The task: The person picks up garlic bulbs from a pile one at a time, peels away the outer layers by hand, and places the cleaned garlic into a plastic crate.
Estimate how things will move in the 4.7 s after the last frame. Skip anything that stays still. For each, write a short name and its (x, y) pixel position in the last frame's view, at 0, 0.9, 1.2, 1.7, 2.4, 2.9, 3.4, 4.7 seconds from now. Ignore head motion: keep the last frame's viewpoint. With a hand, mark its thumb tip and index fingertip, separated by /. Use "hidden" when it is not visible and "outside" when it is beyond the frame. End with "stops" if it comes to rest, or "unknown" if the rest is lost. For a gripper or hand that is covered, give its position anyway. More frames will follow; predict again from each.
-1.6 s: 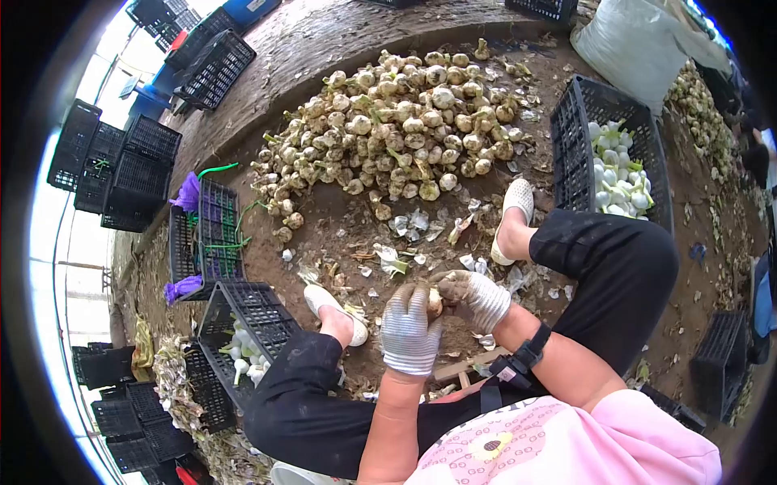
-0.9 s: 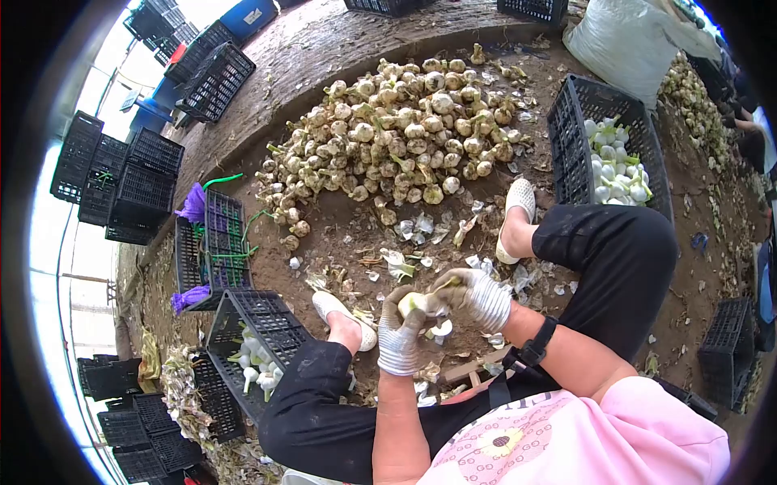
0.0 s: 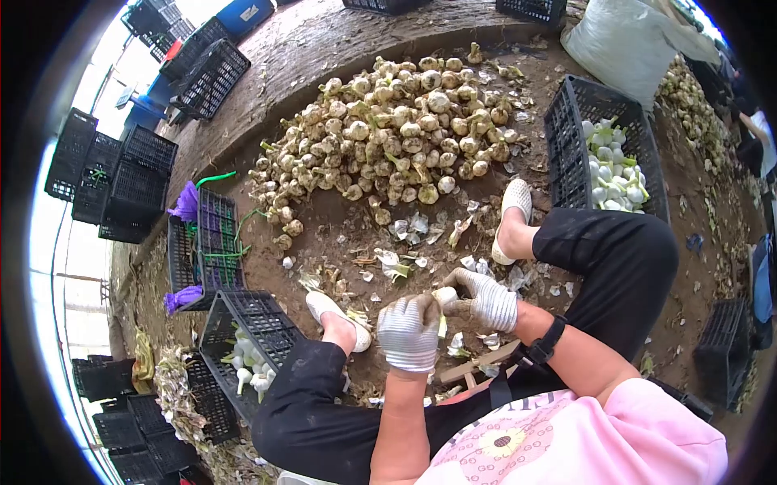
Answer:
garlic bulb: (444, 297) (435, 280) (437, 279) (449, 273) (451, 286) hidden hidden hidden
garlic bulb: (427, 194) (427, 194) (427, 194) (427, 194) (427, 194) (427, 194) (431, 185) (430, 305)
left hand: (428, 302)/(427, 298) (412, 307)/(396, 298) (437, 288)/(423, 279) (436, 290)/(427, 279) (388, 284)/(386, 280) (428, 283)/(417, 274) (444, 192)/(430, 178) (444, 317)/(420, 291)
right hand: (443, 310)/(441, 292) (444, 289)/(436, 290) (446, 289)/(442, 278) (457, 284)/(441, 280) (466, 299)/(438, 305) (519, 232)/(494, 217) (469, 235)/(459, 241) (448, 293)/(439, 285)

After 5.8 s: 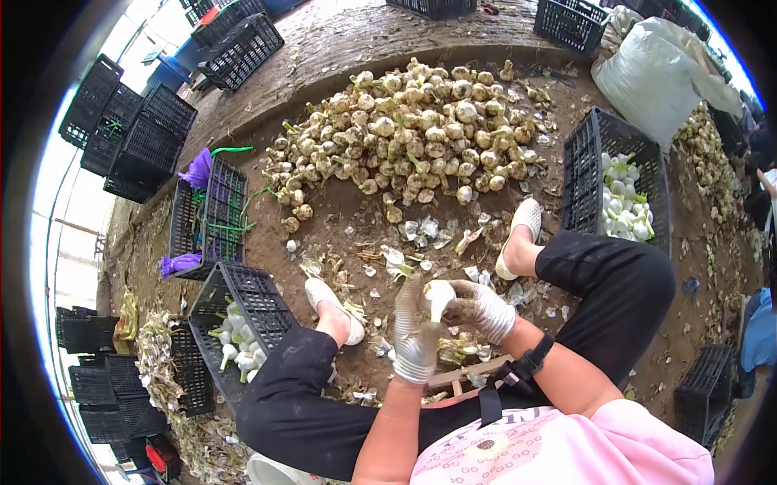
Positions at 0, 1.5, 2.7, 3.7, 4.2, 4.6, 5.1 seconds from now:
garlic bulb: (438, 293) (293, 316) hidden hidden hidden hidden hidden
garlic bulb: hidden hidden (401, 193) (436, 304) (418, 319) (433, 308) (390, 308)
left hand: (430, 316)/(413, 282) (295, 321)/(308, 299) (404, 193)/(398, 194) (442, 320)/(426, 291) (396, 306)/(414, 297) (440, 308)/(423, 289) (365, 291)/(385, 287)
right hand: (446, 304)/(435, 287) (446, 289)/(434, 288) (462, 264)/(452, 268) (447, 289)/(441, 284) (435, 324)/(430, 305) (440, 313)/(434, 308) (488, 255)/(477, 253)

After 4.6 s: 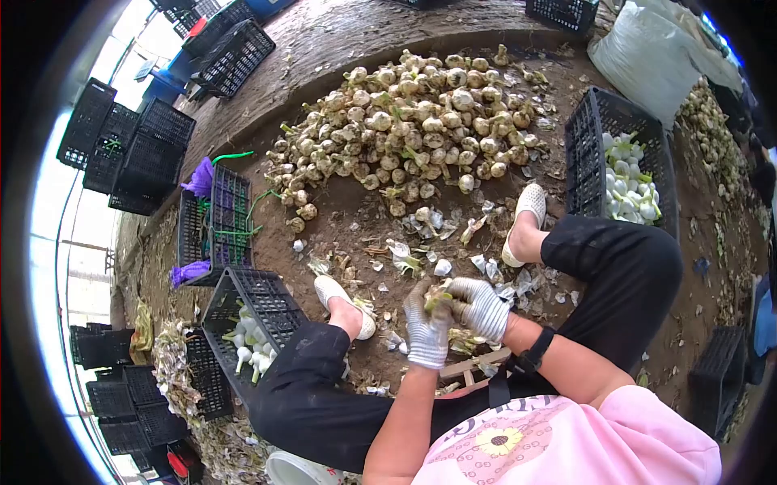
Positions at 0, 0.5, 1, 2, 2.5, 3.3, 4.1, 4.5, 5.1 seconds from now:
garlic bulb: (436, 301) (393, 303) (438, 291) (432, 294) (443, 288) (499, 244) hidden hidden hidden
garlic bulb: hidden hidden hidden hidden hidden hidden hidden (447, 237) (454, 306)
left hand: (442, 301)/(426, 282) (366, 288)/(387, 283) (419, 300)/(407, 287) (366, 300)/(368, 297) (443, 300)/(423, 284) (419, 294)/(417, 288) (402, 192)/(397, 184) (445, 241)/(440, 232) (474, 320)/(436, 287)
right hand: (444, 305)/(437, 301) (490, 244)/(479, 243) (442, 303)/(437, 282) (447, 302)/(438, 299) (455, 300)/(443, 298) (498, 253)/(478, 243) (464, 248)/(458, 252) (462, 261)/(462, 236) (461, 284)/(455, 272)

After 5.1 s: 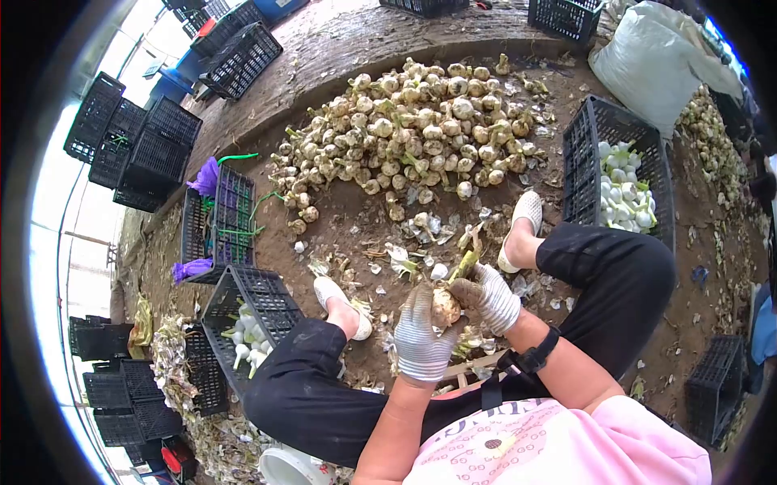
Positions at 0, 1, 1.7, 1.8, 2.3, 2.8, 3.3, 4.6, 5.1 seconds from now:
garlic bulb: (444, 306) (426, 301) (434, 288) (432, 294) (439, 302) (448, 275) hidden hidden hidden
garlic bulb: hidden hidden hidden hidden hidden hidden hidden (447, 289) (424, 308)
left hand: (464, 319)/(427, 286) (417, 292)/(412, 283) (423, 303)/(401, 282) (420, 305)/(411, 289) (400, 299)/(400, 296) (417, 324)/(408, 304) (415, 219)/(408, 213) (454, 304)/(438, 273) (407, 294)/(417, 286)
right hand: (452, 284)/(447, 273) (435, 313)/(431, 304) (436, 304)/(431, 281) (431, 312)/(428, 287) (448, 313)/(426, 288) (463, 284)/(445, 270) (478, 247)/(463, 244) (449, 270)/(445, 268) (442, 300)/(437, 292)

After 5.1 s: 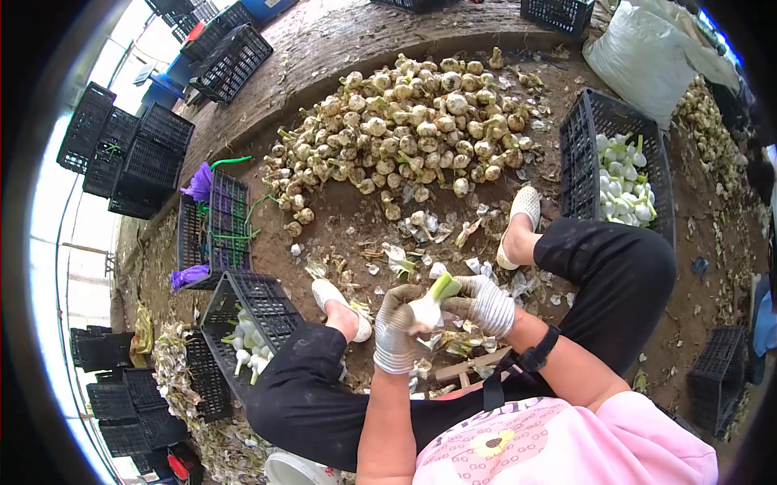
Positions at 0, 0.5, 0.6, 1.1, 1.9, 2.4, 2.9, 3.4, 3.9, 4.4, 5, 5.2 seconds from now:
garlic bulb: (424, 313) (431, 303) (430, 296) (436, 286) (427, 309) (447, 291) (449, 297) hidden hidden hidden hidden hidden
garlic bulb: hidden hidden hidden hidden hidden hidden hidden hidden hidden (452, 261) (440, 290) (426, 298)
left hand: (406, 299)/(416, 290) (419, 291)/(417, 278) (409, 284)/(412, 276) (446, 327)/(402, 270) (399, 298)/(396, 295) (368, 285)/(376, 286) (365, 269)/(374, 279) (400, 242)/(387, 237) (395, 165)/(376, 162) (460, 273)/(444, 245) (446, 302)/(437, 274) (438, 307)/(417, 281)
right hand: (442, 303)/(436, 295) (439, 290)/(432, 283) (442, 279)/(436, 276) (443, 297)/(429, 279) (450, 300)/(436, 296) (460, 304)/(436, 308) (462, 305)/(441, 313) (471, 251)/(455, 251) (462, 245)/(456, 255) (465, 249)/(462, 250) (452, 271)/(445, 273) (446, 292)/(440, 289)

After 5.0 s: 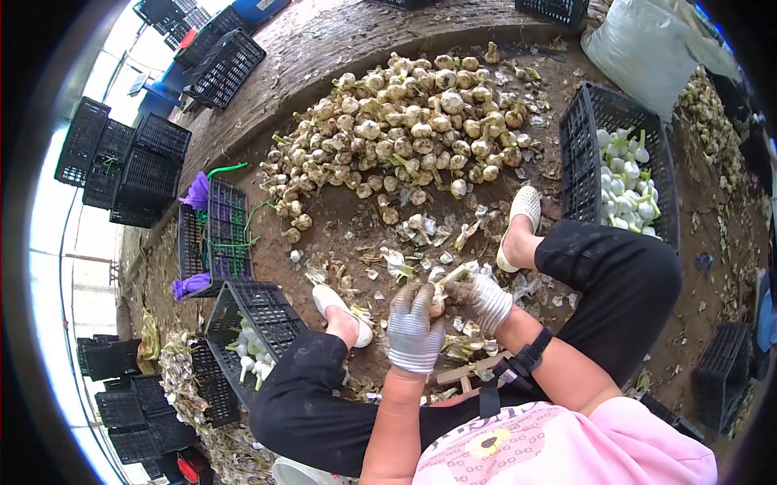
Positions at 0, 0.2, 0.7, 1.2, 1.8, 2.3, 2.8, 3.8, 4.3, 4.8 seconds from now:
garlic bulb: (435, 302) (419, 312) (427, 314) (426, 293) (427, 313) (419, 315) (280, 330) hidden hidden hidden
garlic bulb: hidden hidden hidden hidden hidden hidden hidden (436, 261) (440, 310) (402, 320)
left hand: (440, 314)/(430, 288) (431, 321)/(409, 295) (407, 298)/(406, 287) (406, 325)/(399, 286) (393, 310)/(393, 307) (435, 338)/(405, 298) (286, 327)/(289, 320) (436, 260)/(429, 250) (441, 325)/(433, 297) (384, 308)/(401, 306)
right hand: (446, 282)/(440, 283) (439, 305)/(434, 300) (439, 306)/(433, 294) (430, 308)/(426, 285) (432, 328)/(417, 303) (435, 317)/(431, 315) (436, 301)/(428, 301) (452, 264)/(455, 257) (448, 295)/(441, 293) (438, 341)/(431, 334)

